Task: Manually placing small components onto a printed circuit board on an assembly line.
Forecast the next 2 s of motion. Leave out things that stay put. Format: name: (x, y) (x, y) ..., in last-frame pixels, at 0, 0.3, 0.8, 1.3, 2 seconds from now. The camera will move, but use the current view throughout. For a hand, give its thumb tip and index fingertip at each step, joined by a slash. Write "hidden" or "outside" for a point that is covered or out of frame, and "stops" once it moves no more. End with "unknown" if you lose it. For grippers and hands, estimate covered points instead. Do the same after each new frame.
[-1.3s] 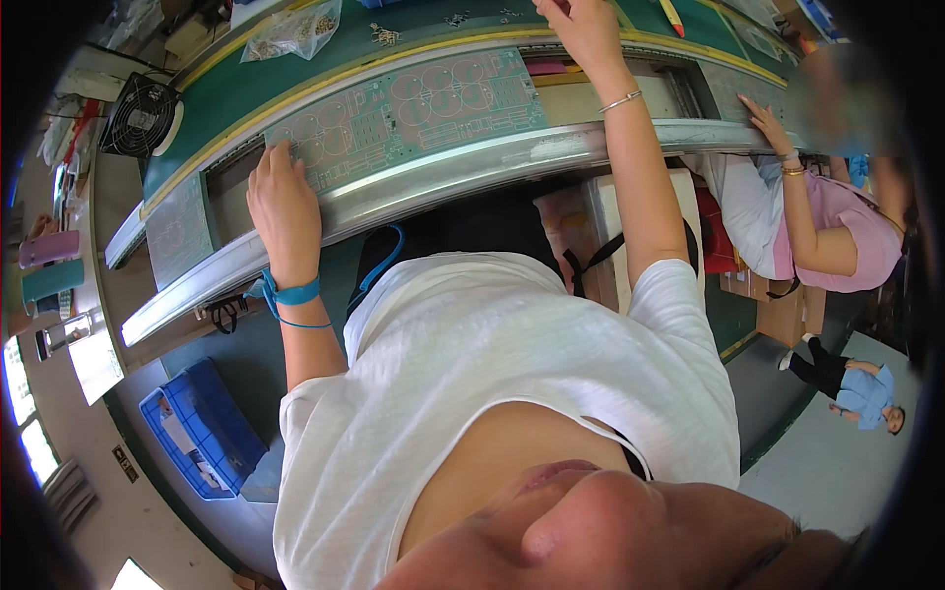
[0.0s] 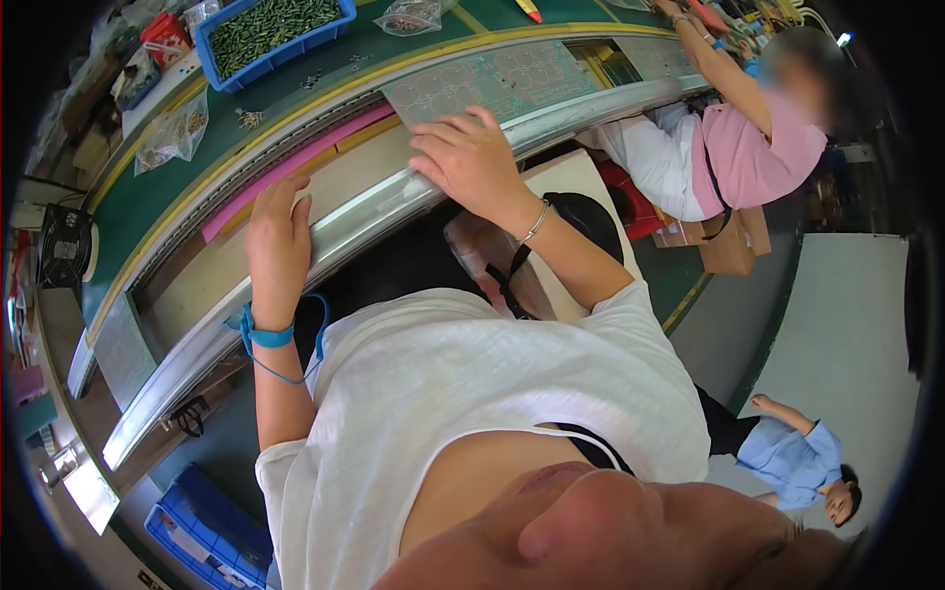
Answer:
green printed circuit board: (447, 97) (467, 98) stops
green printed circuit board: (543, 77) (588, 74) stops
green printed circuit board: (127, 348) (127, 348) (131, 339) (157, 316) (184, 278)
left hand: (300, 199)/(303, 179) (171, 242)/(167, 227) (124, 346)/(118, 361) (170, 308)/(143, 309) (182, 289)/(157, 284)
right hand: (411, 171)/(414, 150) (483, 122)/(486, 108) (425, 111)/(421, 94) (196, 266)/(204, 267) (251, 212)/(256, 212)

